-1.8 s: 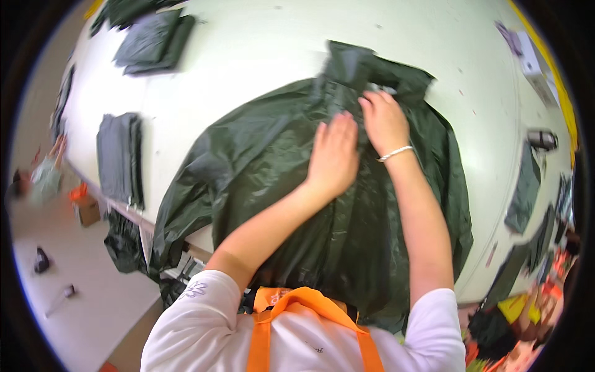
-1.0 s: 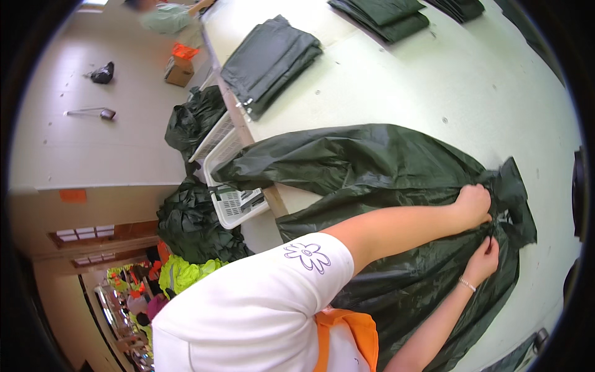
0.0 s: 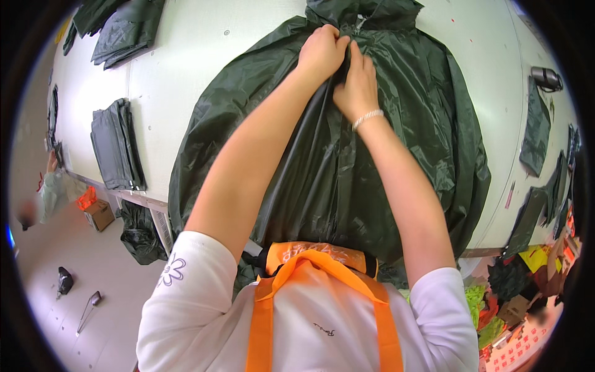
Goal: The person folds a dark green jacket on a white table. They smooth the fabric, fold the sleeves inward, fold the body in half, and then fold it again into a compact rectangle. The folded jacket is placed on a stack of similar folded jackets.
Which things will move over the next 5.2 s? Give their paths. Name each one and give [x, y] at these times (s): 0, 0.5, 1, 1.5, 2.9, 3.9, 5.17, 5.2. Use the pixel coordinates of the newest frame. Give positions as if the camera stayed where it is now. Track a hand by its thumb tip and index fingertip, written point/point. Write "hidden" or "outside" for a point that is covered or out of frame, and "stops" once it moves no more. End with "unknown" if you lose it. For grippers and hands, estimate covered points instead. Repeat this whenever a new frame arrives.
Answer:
dark green jacket: [339, 149] [339, 149] [334, 154] [339, 151] [332, 150] [349, 137] [369, 124] [372, 126]
left hand: [345, 40]/[334, 39] [340, 135]/[328, 145] [324, 152]/[321, 143] [272, 168]/[259, 141] [305, 189]/[299, 181] [326, 225]/[317, 210] [331, 220]/[331, 219] [331, 222]/[331, 222]
right hand: [345, 81]/[353, 53] [350, 153]/[354, 150] [344, 155]/[350, 154] [405, 182]/[432, 168] [340, 173]/[343, 169] [346, 219]/[348, 212] [452, 200]/[452, 192] [475, 197]/[475, 189]

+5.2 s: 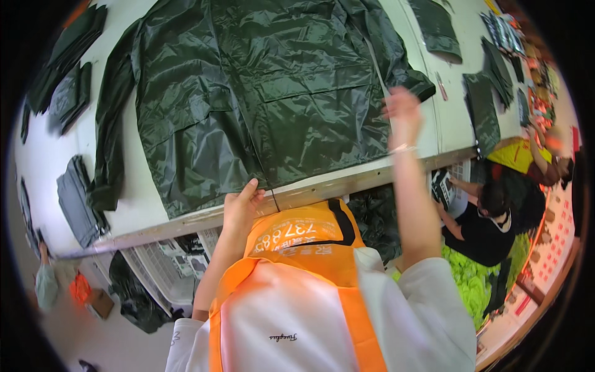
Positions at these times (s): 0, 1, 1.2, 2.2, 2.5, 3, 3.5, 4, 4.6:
dark green jacket: [251, 82] [259, 99] [253, 102] [249, 93] [242, 87] [246, 92] [255, 85] [242, 105] [294, 224]
small red thread snips: [442, 86] [302, 170] [295, 171] [443, 118] stops
left hand: [254, 181]/[257, 183] [277, 175]/[275, 171] [274, 176]/[274, 172] [270, 177]/[271, 177] [272, 173]/[274, 173] [276, 175]/[275, 178] [268, 182]/[266, 176] [198, 174]/[171, 176] outside
right hand: [392, 99]/[389, 93] [315, 176]/[309, 164] [307, 178]/[300, 166] [423, 99]/[425, 95] [274, 166]/[278, 165] [284, 174]/[283, 169] [298, 163]/[284, 158] [332, 49]/[330, 44] [338, 123]/[337, 104]

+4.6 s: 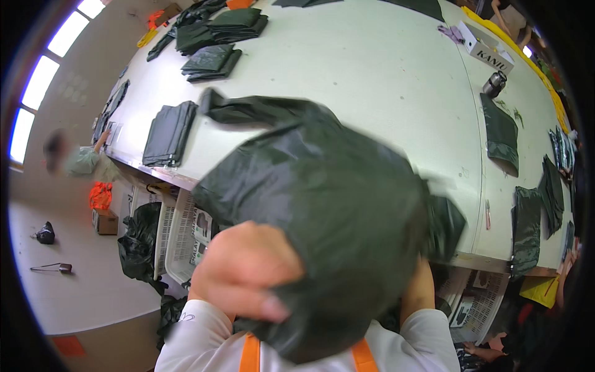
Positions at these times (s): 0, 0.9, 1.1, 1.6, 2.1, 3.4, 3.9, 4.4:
dark green jacket: [325, 214] [365, 262] [322, 165] [312, 153] [322, 145] [294, 146] [301, 150] [323, 152]
left hand: [292, 290]/[298, 278] [205, 257]/[210, 251] [213, 242]/[204, 231] [224, 157]/[203, 152] [260, 119]/[243, 106] [211, 161]/[194, 155] [229, 199]/[210, 196] [255, 204]/[259, 194]
right hand: [391, 187]/[396, 173] [537, 151]/[551, 136] [332, 34]/[345, 15] [385, 145]/[394, 126] [373, 131]/[380, 112] [339, 65]/[348, 39] [386, 232]/[384, 205] [487, 219]/[493, 212]

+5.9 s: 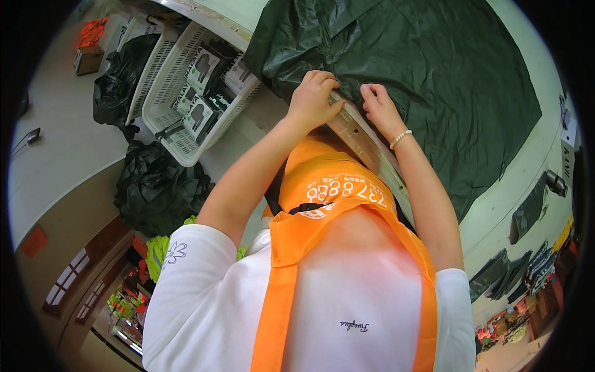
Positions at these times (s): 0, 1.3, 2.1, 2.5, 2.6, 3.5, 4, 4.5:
dark green jacket: [418, 70] [410, 67] [421, 74] [424, 76] [425, 75] [425, 82] stops
small red thread snips: hidden [381, 96] [357, 93] [348, 88] [354, 91] [360, 105] [356, 95] [355, 94]
left hand: [337, 93]/[337, 88] [256, 126]/[253, 123] [339, 86]/[338, 80] [338, 86]/[332, 73] [340, 87]/[335, 75] [345, 89]/[342, 83] [346, 88]/[343, 82] [344, 85]/[342, 81]
right hand: [362, 89]/[361, 91] [377, 91]/[372, 102] [350, 97]/[354, 91] [351, 94]/[353, 91] [353, 96]/[355, 94] [362, 105]/[369, 103] [355, 100]/[361, 98] [353, 98]/[361, 96]

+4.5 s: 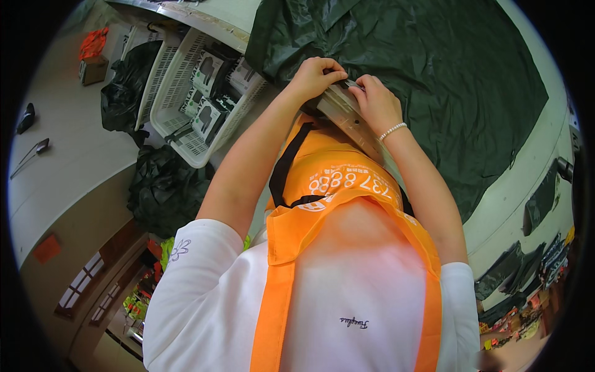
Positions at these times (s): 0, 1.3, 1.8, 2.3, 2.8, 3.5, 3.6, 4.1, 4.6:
dark green jacket: [423, 65] [423, 75] [423, 78] [421, 77] [420, 75] [423, 75] [424, 76] [412, 70] [428, 89]
small red thread snips: [353, 84] [391, 110] [399, 100] [384, 103] [378, 104] [373, 94] [423, 137] [490, 225] [493, 238]
left hand: [343, 76]/[341, 73] [352, 105]/[354, 97] [343, 87]/[343, 84] [346, 101]/[350, 94] [345, 82]/[345, 80] [344, 69]/[343, 69] [318, 64]/[321, 67] [250, 66]/[249, 71] [238, 46]/[243, 59]
right hand: [352, 88]/[361, 86] [375, 107]/[369, 110] [381, 98]/[372, 100] [370, 101]/[376, 100] [366, 103]/[372, 101] [365, 97]/[369, 92] [395, 102]/[400, 96] [489, 218]/[493, 224] [454, 216]/[450, 221]

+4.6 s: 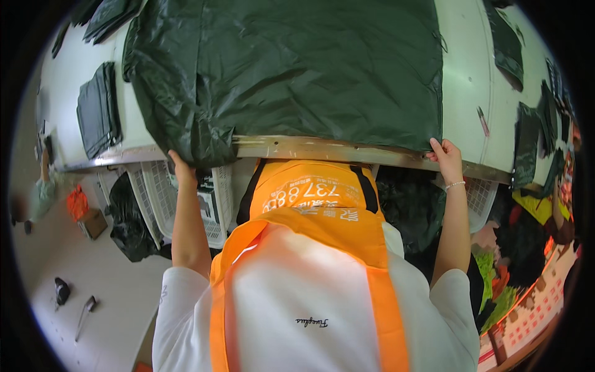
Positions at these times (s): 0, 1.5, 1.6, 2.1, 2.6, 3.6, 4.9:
dark green jacket: [302, 65] [277, 32] [284, 37] [266, 49] [281, 38] [278, 18] [280, 48]
left hand: [168, 154]/[182, 155] [142, 102]/[137, 106] [155, 107]/[140, 113] [167, 102]/[155, 112] [163, 111]/[155, 108] [235, 59]/[225, 28] [194, 104]/[184, 90]
right hand: [434, 138]/[436, 144] [474, 90]/[469, 91] [465, 103]/[464, 103] [226, 139]/[238, 99] [427, 41]/[426, 25] [406, 59]/[403, 36] [403, 95]/[402, 68]

